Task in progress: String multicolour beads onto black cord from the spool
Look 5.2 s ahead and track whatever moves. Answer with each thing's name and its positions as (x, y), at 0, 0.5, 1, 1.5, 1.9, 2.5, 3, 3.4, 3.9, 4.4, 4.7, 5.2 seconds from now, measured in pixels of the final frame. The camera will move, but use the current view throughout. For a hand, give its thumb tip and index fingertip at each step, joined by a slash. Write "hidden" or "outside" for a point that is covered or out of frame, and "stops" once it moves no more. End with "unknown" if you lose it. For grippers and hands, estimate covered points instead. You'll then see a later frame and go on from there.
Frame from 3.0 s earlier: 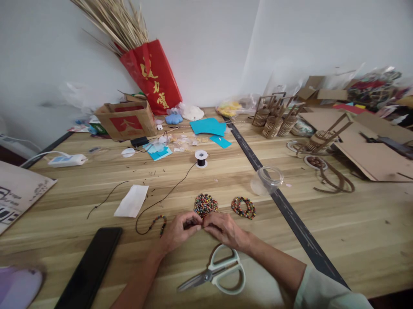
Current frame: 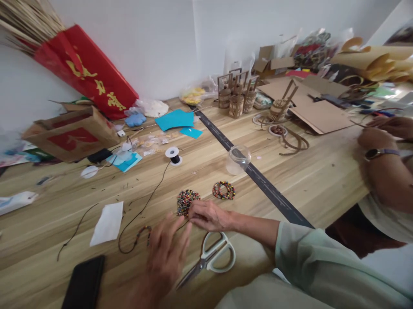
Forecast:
black cord strung with multicolour beads: (146, 228) (141, 231) (141, 234) (155, 248) (154, 248) (152, 245) (152, 248) (169, 244) (177, 244) (177, 242) (179, 237) (177, 243)
left hand: (184, 236)/(189, 223) (175, 235)/(177, 241) (182, 237)/(184, 243) (132, 248)/(135, 243) (130, 248)/(133, 254) (121, 234)/(123, 238) (127, 234)/(133, 233) (167, 233)/(176, 230) (180, 216)/(185, 213) (175, 227)/(178, 232) (187, 238)/(187, 236) (162, 206)/(168, 203)
right hand: (191, 221)/(192, 223) (192, 218)/(191, 219) (189, 239)/(182, 241) (191, 236)/(186, 241) (191, 236)/(188, 242) (191, 235)/(185, 238) (187, 240)/(179, 240) (184, 245)/(176, 243) (182, 231)/(185, 233) (183, 227)/(184, 230) (183, 224)/(188, 228) (181, 231)/(188, 234)

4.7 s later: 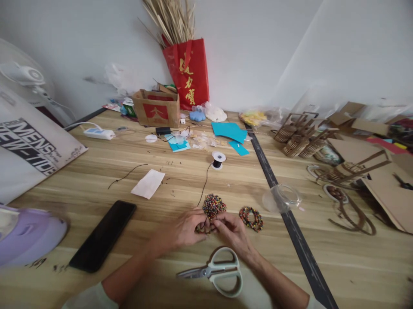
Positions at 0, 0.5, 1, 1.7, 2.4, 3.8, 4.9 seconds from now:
black cord strung with multicolour beads: (202, 230) (202, 234) (204, 232) (201, 235) (198, 238) (196, 236) (195, 239)
left hand: (206, 235)/(207, 234) (202, 195)/(206, 196) (211, 204)/(204, 216) (216, 227)/(209, 224) (216, 225)/(207, 224) (211, 221)/(205, 220) (213, 224)/(207, 224)
right hand: (215, 222)/(213, 228) (212, 227)/(211, 233) (220, 217)/(217, 223) (220, 216)/(217, 222) (216, 219)/(213, 225) (219, 217)/(217, 215) (211, 227)/(212, 220)

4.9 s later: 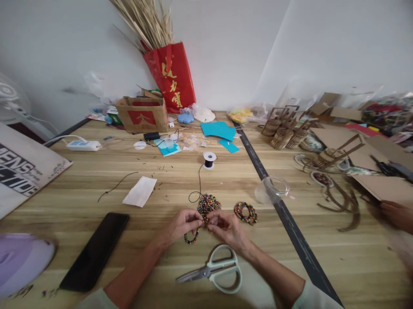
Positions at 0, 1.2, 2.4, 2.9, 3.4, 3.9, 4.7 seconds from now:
black cord strung with multicolour beads: (190, 241) (191, 242) (199, 241) (198, 243) (196, 241) (197, 242) (195, 246)
left hand: (207, 224)/(202, 225) (205, 226)/(198, 230) (211, 226)/(207, 230) (211, 231)/(207, 232) (209, 225)/(204, 228) (211, 227)/(205, 230) (212, 228)/(205, 232)
right hand: (206, 227)/(206, 220) (213, 217)/(214, 222) (208, 225)/(210, 228) (208, 224)/(210, 228) (212, 216)/(213, 221) (208, 223)/(210, 226) (210, 227)/(203, 227)

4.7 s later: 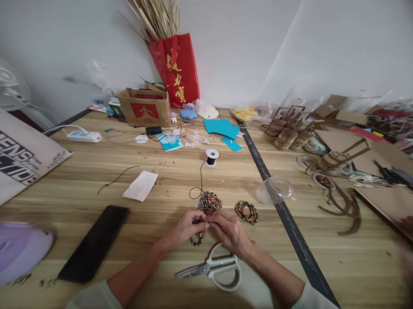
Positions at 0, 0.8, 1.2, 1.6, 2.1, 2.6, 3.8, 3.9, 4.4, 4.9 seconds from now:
black cord strung with multicolour beads: (196, 243) (194, 245) (195, 246) (197, 245) (198, 243) (200, 240) (200, 240) (200, 240) (202, 233) (201, 232)
left hand: (213, 225)/(205, 229) (212, 225)/(207, 229) (211, 228)/(204, 231) (211, 223)/(208, 226) (204, 223)/(210, 226) (198, 221)/(201, 224) (195, 225)/(196, 228) (195, 223)/(196, 226) (197, 215)/(198, 218) (195, 218)/(195, 221)
right hand: (212, 225)/(204, 224) (213, 222)/(211, 225) (214, 221)/(212, 226) (212, 221)/(212, 226) (211, 219)/(212, 224) (214, 217)/(211, 222) (214, 221)/(213, 225) (214, 220)/(213, 224) (215, 215)/(213, 218) (216, 218)/(214, 221)

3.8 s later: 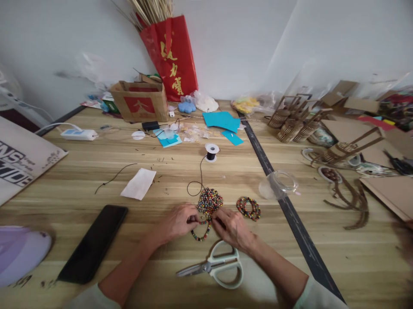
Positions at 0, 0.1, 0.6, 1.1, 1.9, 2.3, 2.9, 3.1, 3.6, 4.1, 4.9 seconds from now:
black cord strung with multicolour beads: (201, 238) (201, 238) (203, 230) (201, 230) (203, 229) (199, 230) stops
left hand: (196, 223)/(196, 226) (195, 220)/(197, 224) (198, 212)/(198, 215) (195, 216)/(195, 218) (197, 231)/(197, 236) (198, 217)/(202, 220) (197, 217)/(206, 220) (197, 218)/(204, 219) (196, 217)/(202, 220) (195, 220)/(203, 219) (195, 218)/(197, 219)

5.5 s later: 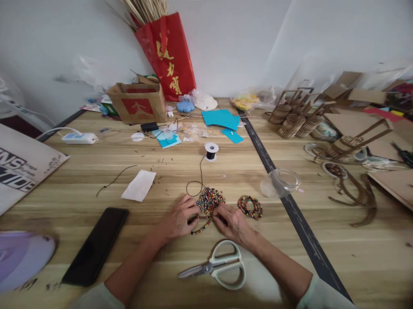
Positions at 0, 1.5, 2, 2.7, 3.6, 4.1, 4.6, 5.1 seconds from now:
left hand: (197, 218)/(198, 219) (197, 220)/(200, 218) (193, 219)/(195, 219) (191, 217)/(192, 219) (191, 218)/(192, 221) (192, 221)/(191, 222) (191, 222)/(191, 223) (191, 224)/(191, 227)

